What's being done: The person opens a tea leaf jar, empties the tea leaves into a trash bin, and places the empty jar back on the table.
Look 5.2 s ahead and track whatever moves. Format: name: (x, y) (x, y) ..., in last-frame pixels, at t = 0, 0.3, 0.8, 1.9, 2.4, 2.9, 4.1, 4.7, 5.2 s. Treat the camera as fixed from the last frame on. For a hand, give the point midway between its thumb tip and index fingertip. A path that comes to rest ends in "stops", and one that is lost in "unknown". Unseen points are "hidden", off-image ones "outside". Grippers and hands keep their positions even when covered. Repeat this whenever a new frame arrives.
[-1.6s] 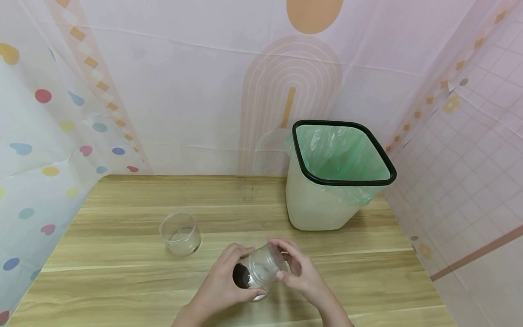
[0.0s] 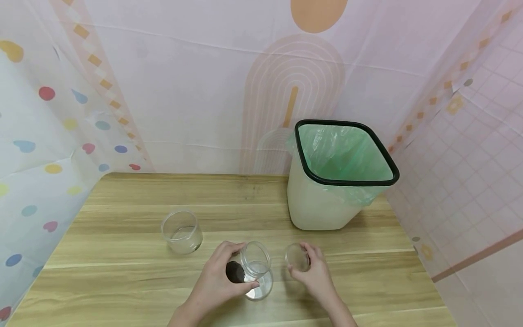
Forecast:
small translucent jar lid: (297, 258) (295, 261) (292, 265) (288, 272) stops
right hand: (282, 253) (281, 256) (280, 261) (274, 268) (274, 268) (274, 265) (347, 211) (377, 185) (383, 170)

